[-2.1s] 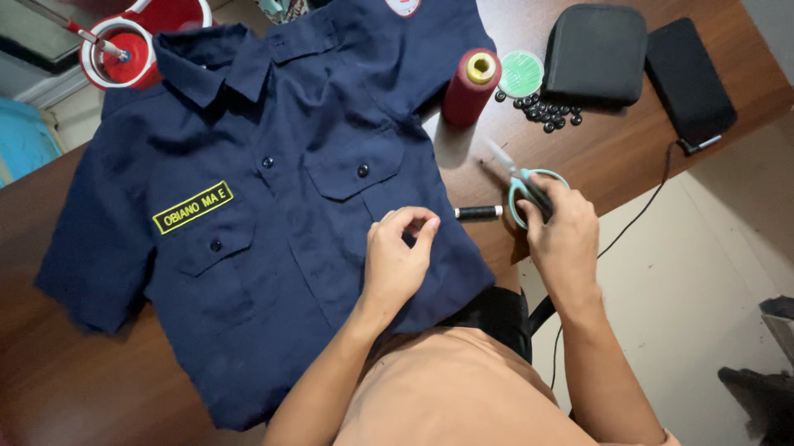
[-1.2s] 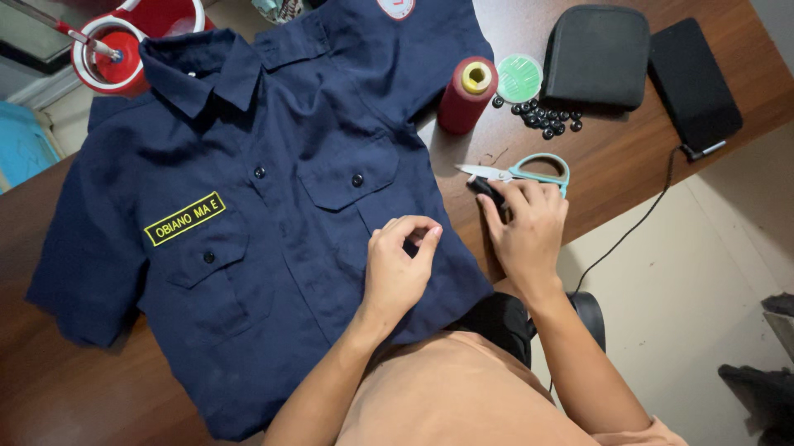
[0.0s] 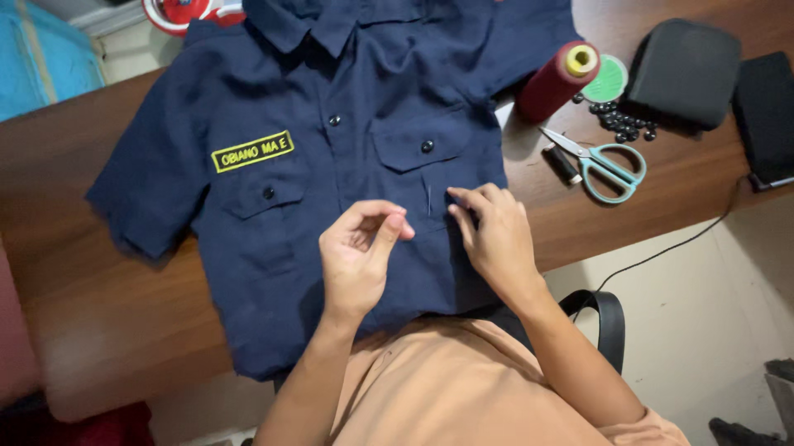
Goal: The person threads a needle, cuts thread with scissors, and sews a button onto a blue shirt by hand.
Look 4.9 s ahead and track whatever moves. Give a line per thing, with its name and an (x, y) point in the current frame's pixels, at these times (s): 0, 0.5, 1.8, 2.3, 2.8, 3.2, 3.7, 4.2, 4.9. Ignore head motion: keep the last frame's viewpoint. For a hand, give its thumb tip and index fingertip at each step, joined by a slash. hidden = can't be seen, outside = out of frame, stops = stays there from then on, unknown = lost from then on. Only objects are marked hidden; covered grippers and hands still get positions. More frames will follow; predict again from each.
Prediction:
sewing needle: (428, 198) (440, 192) hidden hidden hidden hidden (404, 278) (386, 253) (367, 227)
left hand: (400, 218)/(400, 211) (400, 225)/(401, 221) (377, 226)/(379, 222) (316, 210)/(325, 208) (368, 202)/(368, 209) (290, 154)/(293, 161) (354, 177)/(354, 181) (455, 242)/(440, 221) (346, 213)/(341, 216)
right hand: (453, 208)/(452, 193) (435, 198)/(449, 197) (479, 184)/(478, 186) (552, 175)/(548, 176) (548, 195)/(544, 194) (426, 275)/(424, 267) (432, 209)/(439, 187) (498, 162)/(494, 163) (544, 156)/(538, 158)

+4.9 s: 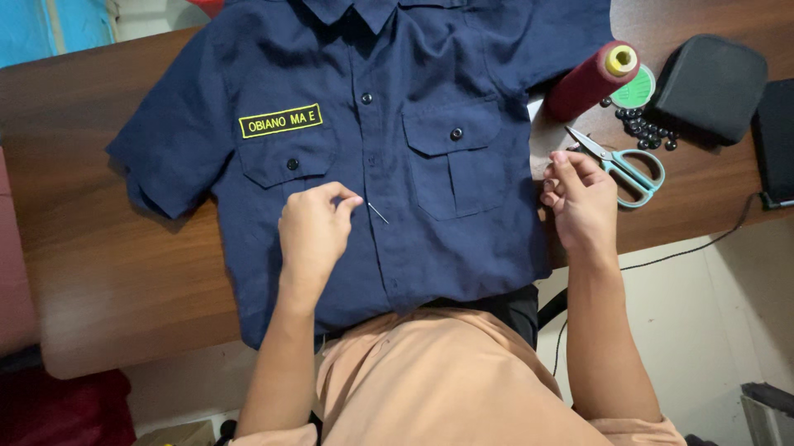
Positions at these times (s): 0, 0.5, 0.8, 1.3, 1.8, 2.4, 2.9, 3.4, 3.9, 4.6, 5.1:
length of black thread: hidden hidden hidden hidden (426, 190) (408, 185) hidden hidden hidden hidden hidden
left hand: (359, 197)/(354, 199) (354, 237)/(356, 183) (402, 211)/(408, 199) (475, 226)/(473, 218) (433, 190)/(439, 196) (415, 180)/(414, 191) (469, 213)/(474, 208) (480, 210)/(479, 207) (433, 188)/(430, 190) (404, 188)/(401, 194) (480, 220)/(477, 205)
right hand: (558, 156)/(552, 158) (553, 170)/(547, 174) (524, 197)/(516, 199) (477, 235)/(475, 234) (466, 247)/(468, 246) (538, 208)/(531, 213) (548, 205)/(539, 211) (564, 201)/(556, 211) (574, 198)/(567, 212) (634, 187)/(622, 203) (539, 198)/(534, 202)

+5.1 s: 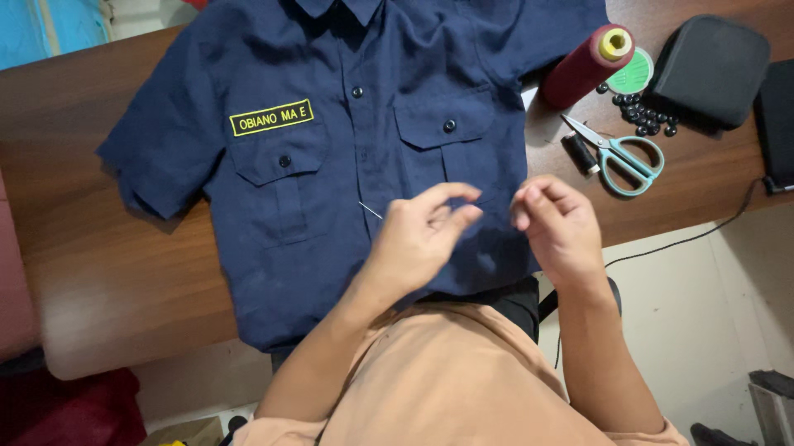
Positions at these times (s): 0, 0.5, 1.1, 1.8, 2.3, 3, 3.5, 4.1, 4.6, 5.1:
length of black thread: hidden hidden hidden hidden hidden (439, 205) (452, 207) (446, 204) (454, 212) (457, 213)
left hand: (474, 212)/(471, 197) (474, 208)/(469, 207) (411, 179)/(409, 170) (460, 246)/(471, 239) (463, 254)/(480, 245) (429, 227)/(443, 179) (457, 218)/(442, 188) (463, 220)/(443, 192) (461, 220)/(441, 184) (461, 220)/(452, 209)
right hand: (535, 189)/(529, 192) (507, 202)/(498, 210) (496, 234)/(492, 238) (500, 213)/(496, 222) (483, 228)/(480, 231) (492, 213)/(485, 219) (495, 215)/(485, 226) (481, 214)/(464, 213) (472, 208)/(458, 210) (465, 206)/(459, 216)

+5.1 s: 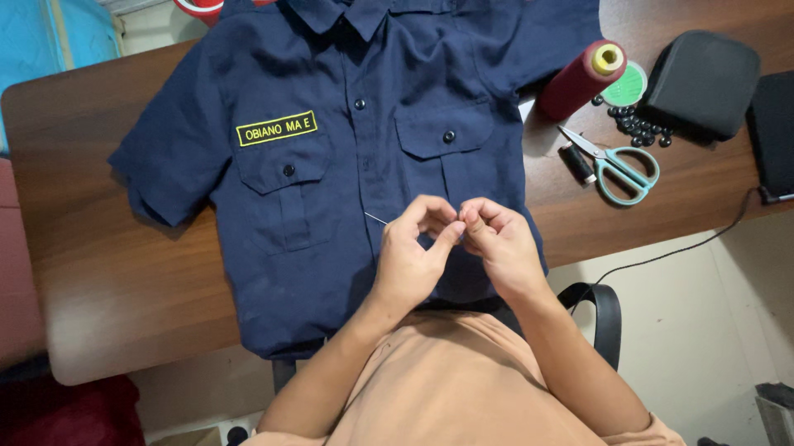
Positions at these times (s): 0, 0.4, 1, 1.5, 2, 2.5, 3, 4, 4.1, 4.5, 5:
sewing needle: (376, 218) (376, 218) (376, 218) (376, 218) (376, 218) (376, 218) (376, 218) (405, 235) stops
length of black thread: (459, 217) hidden hidden hidden hidden hidden hidden (231, 149) (222, 145) (283, 161) (300, 144)
left hand: (463, 223)/(454, 212) (457, 214)/(452, 206) (448, 213)/(451, 208) (450, 214)/(455, 209) (452, 217)/(454, 210) (455, 223)/(460, 217) (453, 216)/(454, 216) (230, 149)/(244, 152) (215, 140)/(230, 139) (278, 161)/(288, 162) (291, 141)/(301, 139)
right hand: (467, 210)/(461, 220) (465, 206)/(458, 213) (467, 209)/(458, 216) (463, 211)/(457, 215) (464, 214)/(460, 217) (466, 219)/(465, 225) (465, 219)/(465, 227) (486, 225)/(477, 232) (495, 212)/(483, 229) (487, 210)/(485, 202) (410, 236)/(414, 230)

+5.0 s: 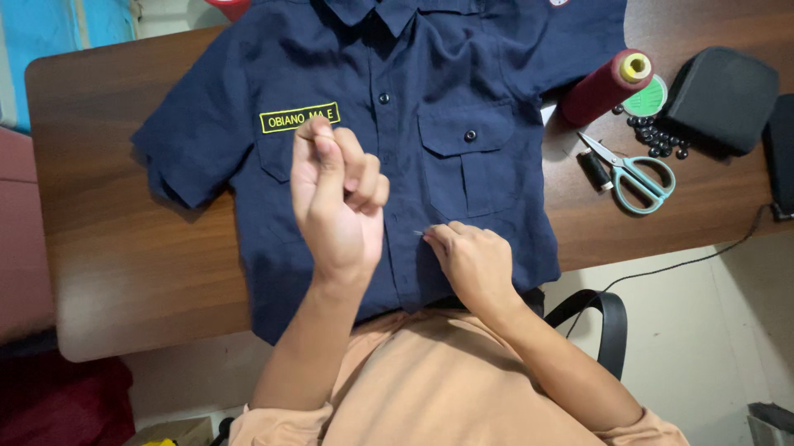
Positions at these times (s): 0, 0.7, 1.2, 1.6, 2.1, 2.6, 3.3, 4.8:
sewing needle: (421, 233) (608, 177) (601, 183) (602, 183) hidden hidden hidden hidden
length of black thread: (325, 139) (270, 165) (259, 181) (249, 186) hidden hidden (459, 211) (470, 216)
left hand: (322, 135)/(332, 134) (266, 145)/(278, 152) (248, 165)/(267, 169) (239, 173)/(255, 172) (294, 159)/(303, 160) (430, 206)/(431, 205) (456, 221)/(458, 216) (470, 223)/(467, 219)
right hand: (425, 238)/(429, 231) (627, 171)/(614, 175) (616, 182)/(608, 184) (610, 183)/(607, 182) (561, 186)/(558, 189) (528, 199)/(536, 181) (467, 219)/(459, 223) (479, 221)/(474, 227)

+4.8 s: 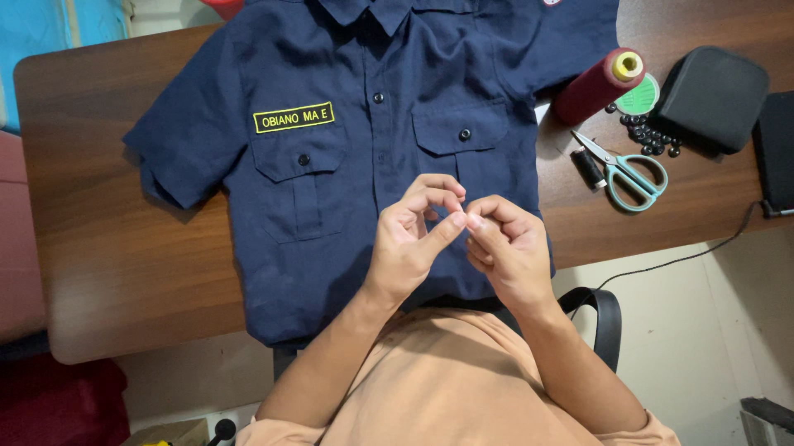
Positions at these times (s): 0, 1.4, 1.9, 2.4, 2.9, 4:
left hand: (464, 220)/(462, 216) (469, 214)/(455, 217) (446, 204)/(439, 202) (462, 219)/(466, 204) (469, 222)/(471, 217) (462, 211)/(468, 205)
right hand: (473, 218)/(468, 224) (470, 223)/(473, 216) (478, 218)/(481, 215) (481, 218)/(482, 216) (484, 214)/(484, 217) (472, 210)/(470, 209)

